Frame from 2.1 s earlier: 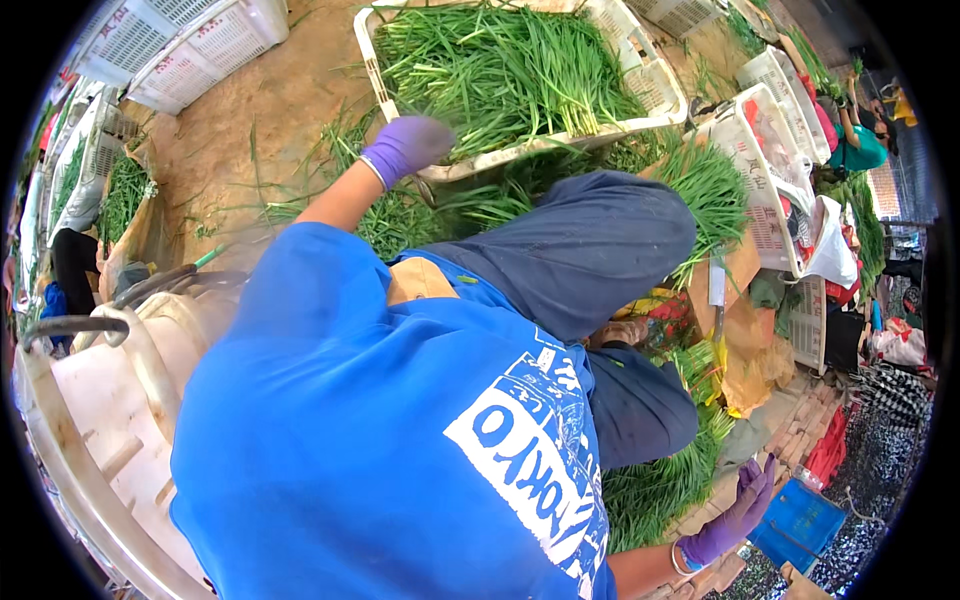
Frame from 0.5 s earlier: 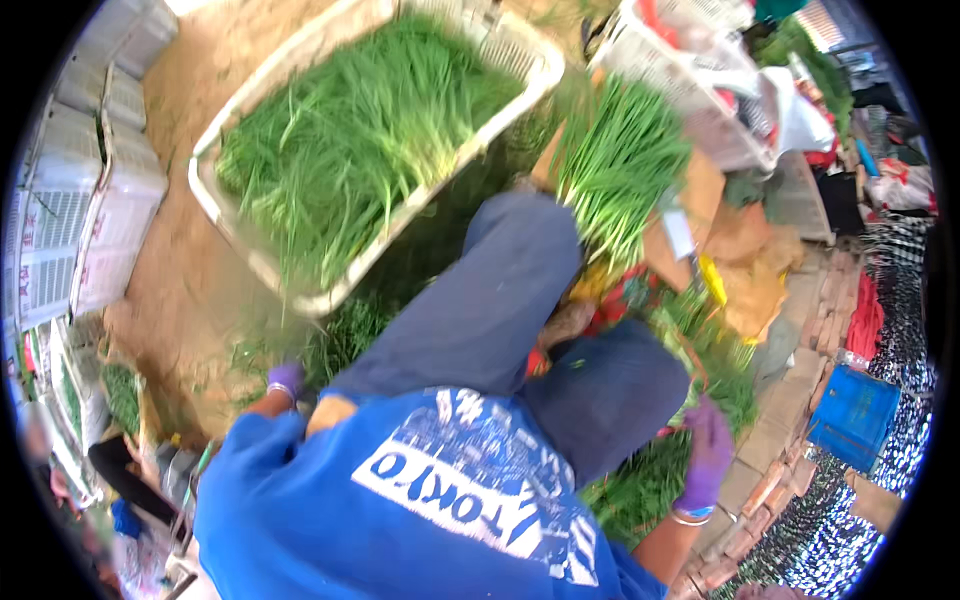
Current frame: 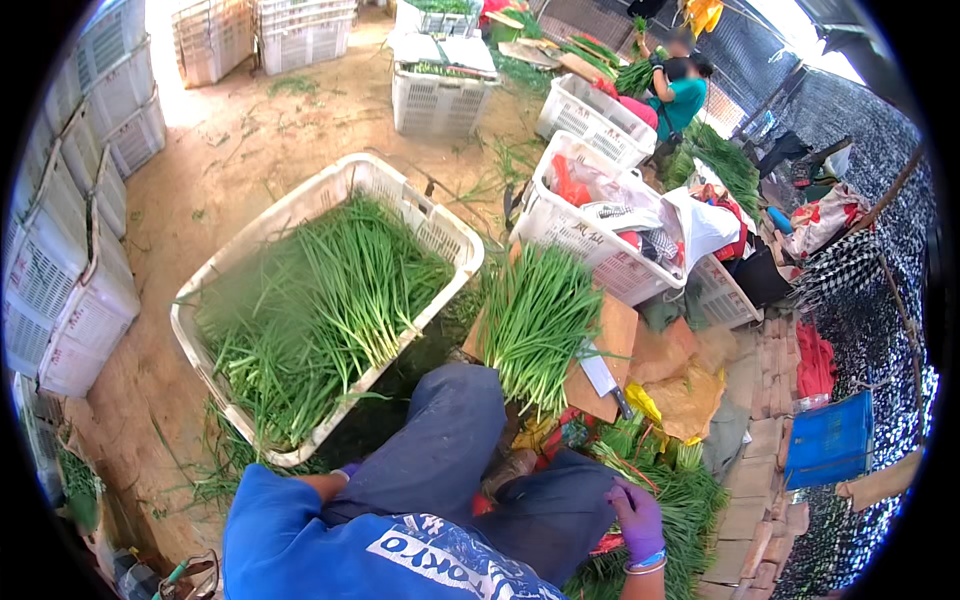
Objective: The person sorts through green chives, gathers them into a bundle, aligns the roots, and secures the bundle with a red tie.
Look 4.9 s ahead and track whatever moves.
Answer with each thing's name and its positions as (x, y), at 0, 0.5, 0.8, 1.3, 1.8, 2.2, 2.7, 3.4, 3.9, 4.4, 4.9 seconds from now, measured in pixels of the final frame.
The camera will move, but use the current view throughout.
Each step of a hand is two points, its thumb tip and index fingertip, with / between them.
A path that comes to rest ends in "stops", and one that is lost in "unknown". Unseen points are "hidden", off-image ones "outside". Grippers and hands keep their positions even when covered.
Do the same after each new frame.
left hand: (377, 476)/(375, 477) (390, 471)/(383, 471) (373, 478)/(366, 477) (315, 502)/(309, 500) (302, 511)/(296, 509) (369, 457)/(384, 442) (393, 407)/(388, 401) (341, 458)/(340, 454) (329, 506)/(327, 497) (318, 516)/(325, 512) (345, 373)/(361, 318)
right hand: (619, 494)/(619, 485) (634, 507)/(632, 502) (626, 495)/(627, 486) (614, 510)/(616, 496) (596, 507)/(597, 493) (584, 495)/(585, 485) (611, 479)/(608, 477) (603, 477)/(601, 471) (598, 493)/(596, 481) (568, 482)/(565, 469) unknown

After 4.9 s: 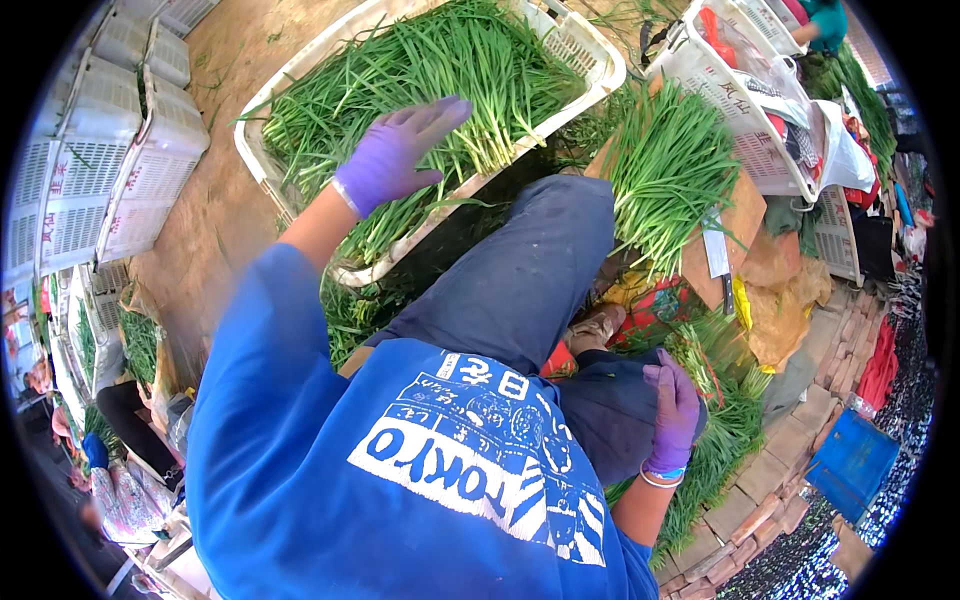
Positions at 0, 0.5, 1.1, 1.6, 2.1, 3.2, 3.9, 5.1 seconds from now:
bunch of green chives: (473, 99) (473, 99) (499, 93) outside outside (789, 468) (803, 385) (741, 457)
left hand: (441, 173)/(471, 108) (424, 186)/(494, 133) (479, 152)/(539, 127) outside unknown

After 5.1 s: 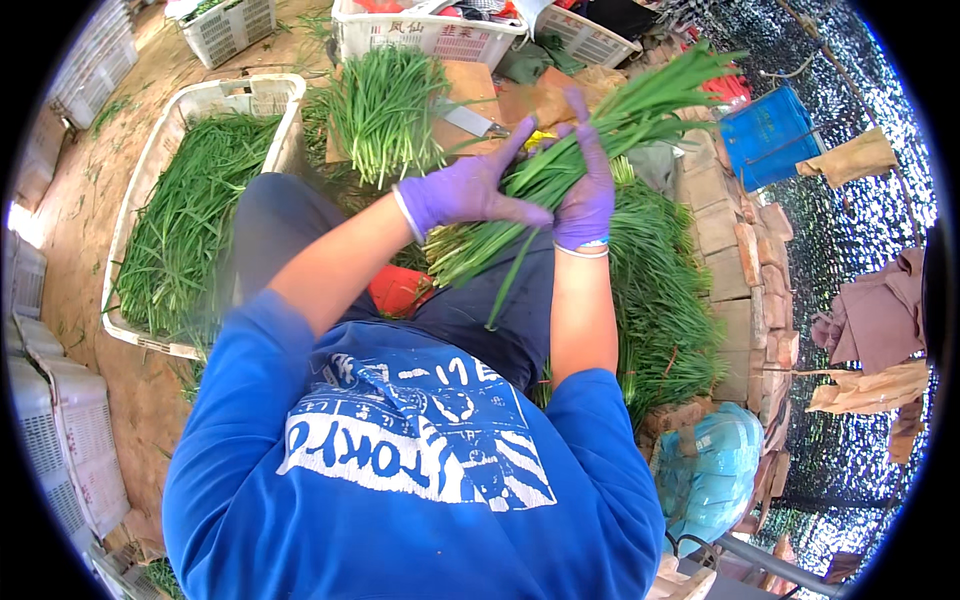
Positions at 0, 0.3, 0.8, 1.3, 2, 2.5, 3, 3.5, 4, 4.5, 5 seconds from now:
bunch of green chives: (567, 162) (536, 159) (555, 186) (553, 207) (545, 218) (541, 217) (540, 213) (554, 227) (538, 226) (549, 231) (562, 245)
left hand: (535, 215)/(528, 127) (507, 174)/(515, 168) (375, 154)/(405, 151) (459, 204)/(479, 202) (437, 224)/(455, 202) (453, 216)/(468, 211) (469, 215)/(484, 222) (403, 193)/(428, 195) (447, 234)/(451, 210) (430, 206)/(442, 201) (421, 205)/(441, 210)
right hand: (585, 131)/(573, 103) (535, 129)/(534, 99) (650, 158)/(632, 132) (667, 185)/(653, 139) (647, 191)/(637, 152) (636, 187)/(627, 146) (621, 186)/(614, 148) (650, 213)/(646, 176) (631, 206)/(625, 169) (651, 217)/(648, 177) (662, 227)/(659, 179)

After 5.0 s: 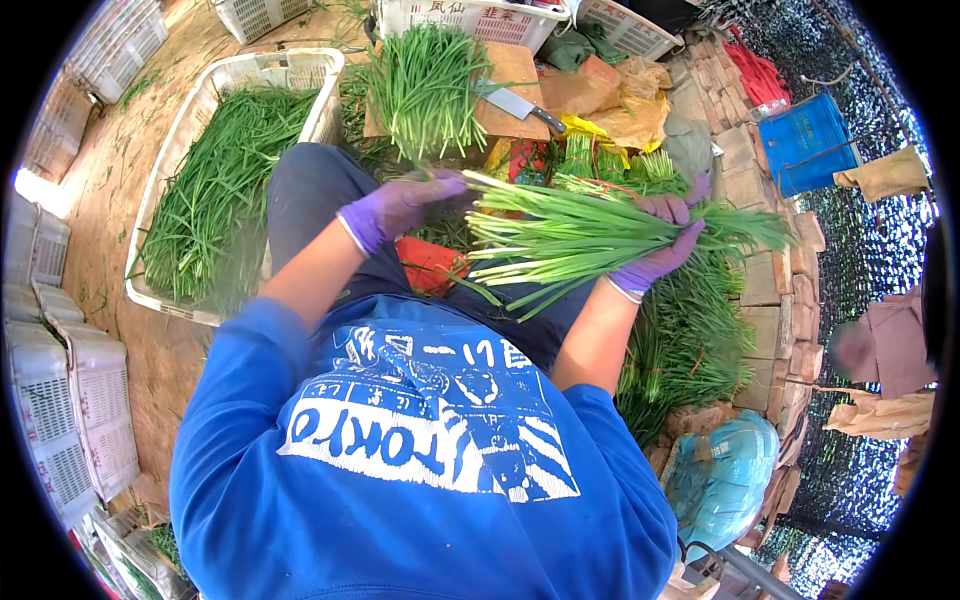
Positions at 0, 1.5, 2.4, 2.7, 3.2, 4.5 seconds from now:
bunch of green chives: (603, 234) (611, 238) (601, 238) (629, 249) (601, 236) (602, 287)
left hand: (465, 183)/(483, 190) (491, 239)/(509, 227) (490, 219)/(503, 206) (429, 220)/(450, 199) (504, 222)/(518, 198) (431, 251)/(442, 259)
right hand: (703, 225)/(703, 177) (704, 225)/(703, 176) (691, 219)/(688, 174) (734, 257)/(742, 213) (692, 222)/(692, 174) (685, 283)/(683, 253)

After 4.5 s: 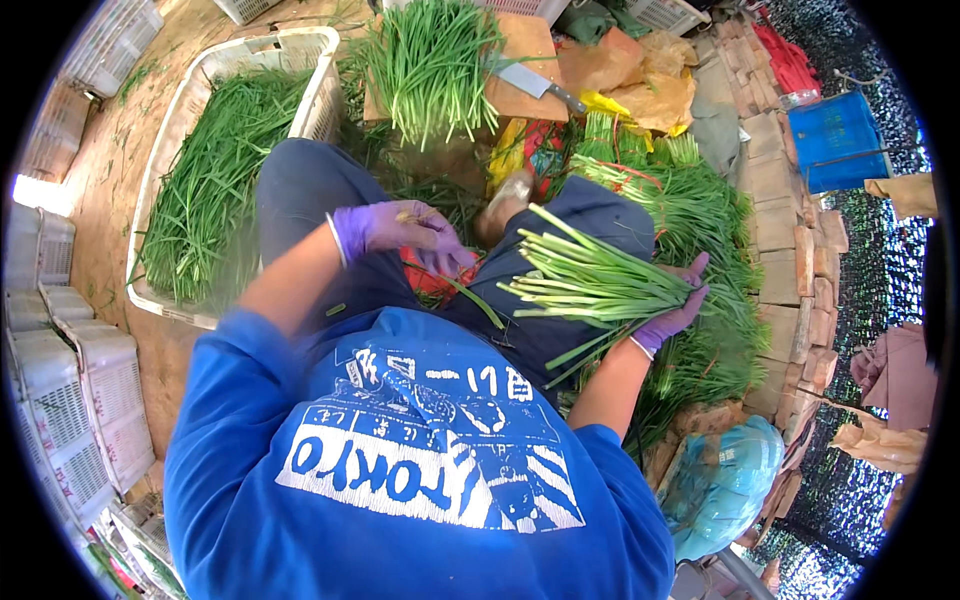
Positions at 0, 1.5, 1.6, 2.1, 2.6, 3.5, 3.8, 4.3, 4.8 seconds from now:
bunch of green chives: (618, 285) (579, 283) (578, 284) (579, 283) (580, 284) (580, 271) (600, 233) (600, 210) (575, 216)
left hand: (433, 251)/(446, 257) (405, 127)/(407, 132) (410, 127)/(415, 135) (433, 118)/(424, 118) (435, 114)/(434, 111) (410, 213)/(442, 193) (509, 184)/(521, 150) (564, 232)/(562, 216) (470, 188)/(469, 214)
right hand: (706, 287)/(706, 254) (656, 264)/(647, 236) (655, 265)/(647, 238) (656, 263)/(648, 235) (657, 263)/(647, 236) (662, 258)/(653, 231) (660, 218)/(657, 205) (638, 193)/(639, 178) (641, 193)/(636, 174)

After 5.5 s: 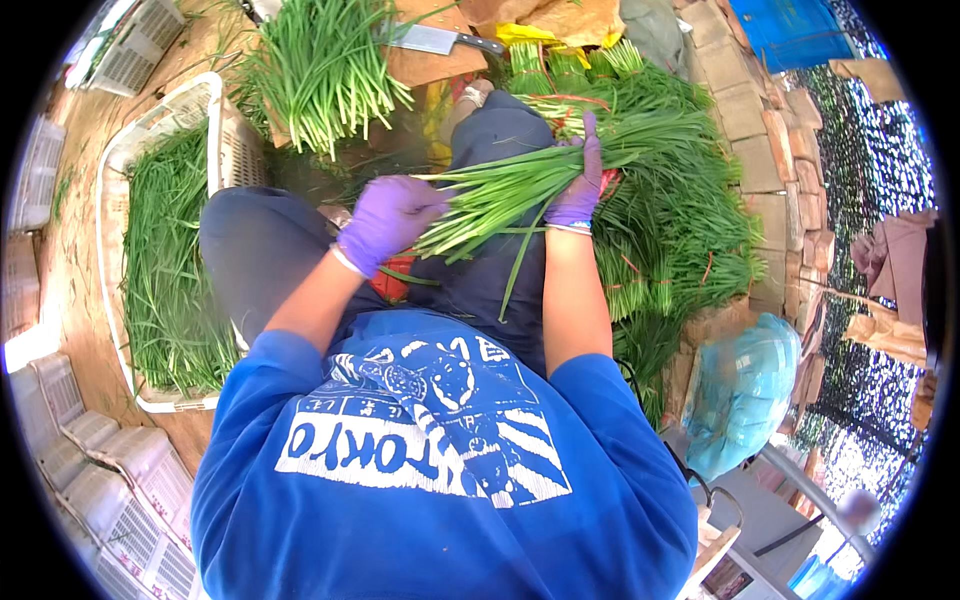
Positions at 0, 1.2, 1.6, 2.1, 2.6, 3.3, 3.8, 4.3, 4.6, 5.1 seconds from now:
bunch of green chives: (537, 175) (536, 158) (539, 165) (536, 167) (533, 168) (533, 162) (537, 177) (524, 183) (528, 184) (520, 187)
left hand: (444, 212)/(448, 199) (457, 199)/(457, 193) (338, 208)/(330, 186) (447, 207)/(453, 199) (338, 220)/(324, 225) (474, 198)/(470, 189) (325, 225)/(336, 208) (282, 64)/(278, 65) (282, 71)/(288, 66) (285, 70)/(306, 64)

